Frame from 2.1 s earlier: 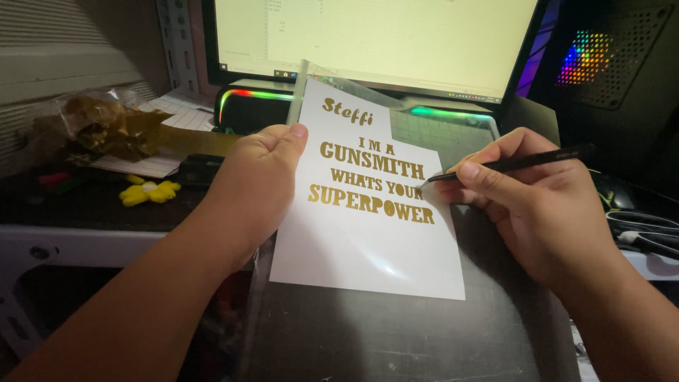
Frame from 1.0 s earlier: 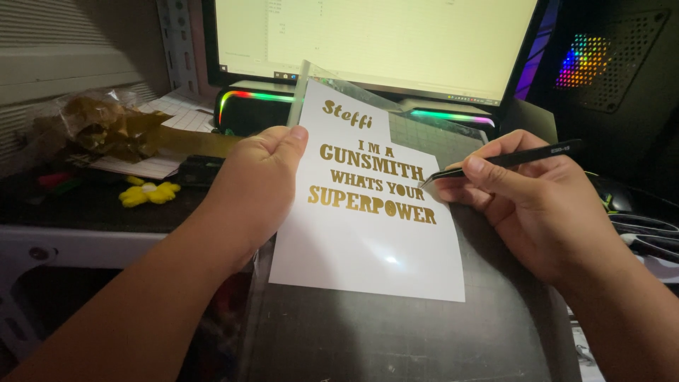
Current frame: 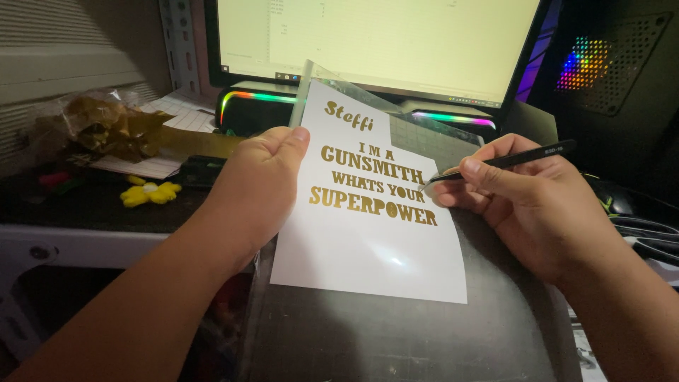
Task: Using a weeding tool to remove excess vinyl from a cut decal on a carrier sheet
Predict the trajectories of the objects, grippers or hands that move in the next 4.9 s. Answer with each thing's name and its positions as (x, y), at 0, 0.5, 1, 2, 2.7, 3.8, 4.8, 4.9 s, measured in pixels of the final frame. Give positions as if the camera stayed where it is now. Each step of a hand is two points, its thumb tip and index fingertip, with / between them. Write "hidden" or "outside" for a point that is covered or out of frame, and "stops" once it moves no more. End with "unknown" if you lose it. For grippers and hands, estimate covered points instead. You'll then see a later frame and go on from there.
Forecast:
black curved weeding tweezers: (500, 162) (502, 162) (499, 161) (503, 161) (500, 161) (516, 127) (202, 54) (222, 57)
left hand: (300, 130)/(325, 141) (301, 130)/(319, 135) (301, 129)/(325, 139) (300, 131)/(324, 148) (299, 130)/(326, 145) (294, 128)/(316, 145) (290, 140)/(293, 145) (287, 140)/(288, 140)
right hand: (467, 165)/(476, 172) (469, 165)/(483, 166) (466, 166)/(480, 164) (470, 160)/(483, 165) (465, 169)/(477, 167) (484, 126)/(507, 128) (174, 101)/(186, 90) (192, 92)/(209, 81)

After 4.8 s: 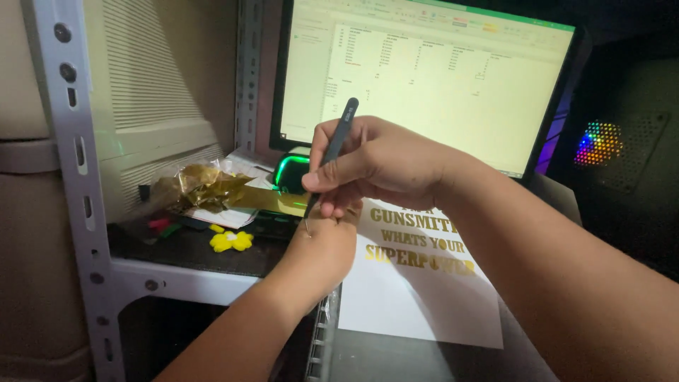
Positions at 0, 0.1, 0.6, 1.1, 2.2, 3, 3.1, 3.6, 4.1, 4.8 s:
black curved weeding tweezers: (330, 157) (338, 156) (495, 138) (533, 210) (535, 220) (529, 229) (528, 228) (523, 229) stops
left hand: (357, 203)/(355, 205) (356, 203)/(351, 201) (364, 200)/(376, 222) (370, 199)/(382, 220) (373, 200)/(384, 209) (373, 198)/(385, 207) (371, 198)/(384, 209) (372, 197)/(386, 207) (372, 197)/(382, 208) (373, 196)/(375, 203)
right hand: (309, 185)/(316, 178) (317, 178)/(326, 170) (459, 143)/(471, 141) (506, 209)/(520, 207) (499, 219)/(517, 220) (499, 230)/(510, 227) (497, 228)/(508, 226) (489, 234)/(501, 228) stops

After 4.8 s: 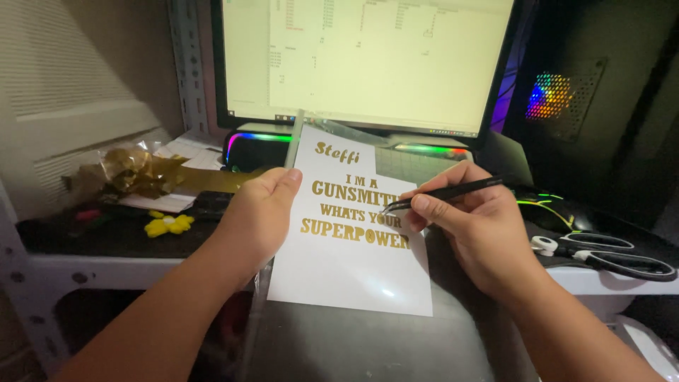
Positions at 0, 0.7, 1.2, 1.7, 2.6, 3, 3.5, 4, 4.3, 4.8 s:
left hand: (294, 171)/(307, 177) (294, 172)/(315, 184) (296, 171)/(313, 180) (295, 170)/(315, 183) (293, 170)/(316, 186) (293, 171)/(315, 184) (294, 172)/(315, 186) (294, 171)/(315, 184) (294, 172)/(314, 184) (294, 172)/(317, 193)

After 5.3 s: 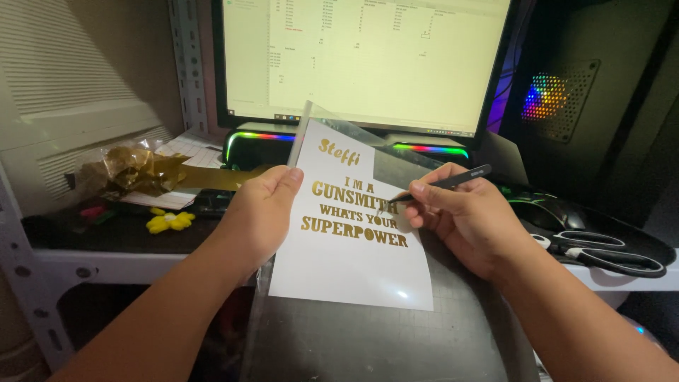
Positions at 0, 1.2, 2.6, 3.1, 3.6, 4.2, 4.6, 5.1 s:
left hand: (294, 171)/(316, 191) (298, 170)/(320, 184) (296, 171)/(317, 190) (295, 169)/(314, 190) (295, 169)/(318, 187) (295, 170)/(316, 192) (295, 172)/(314, 191) (295, 171)/(306, 203)

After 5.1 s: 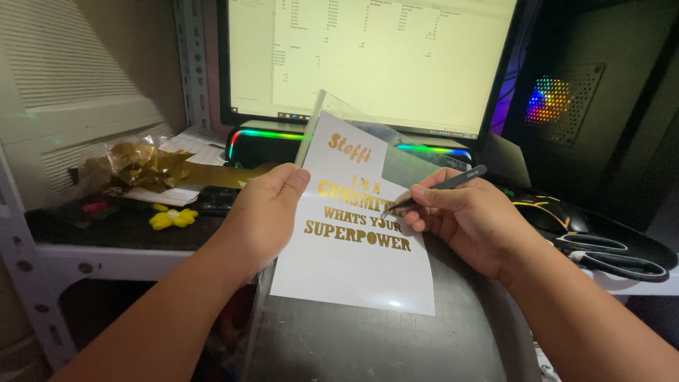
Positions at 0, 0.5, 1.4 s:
left hand: (301, 171)/(311, 203) (300, 169)/(317, 181) (300, 171)/(318, 194)

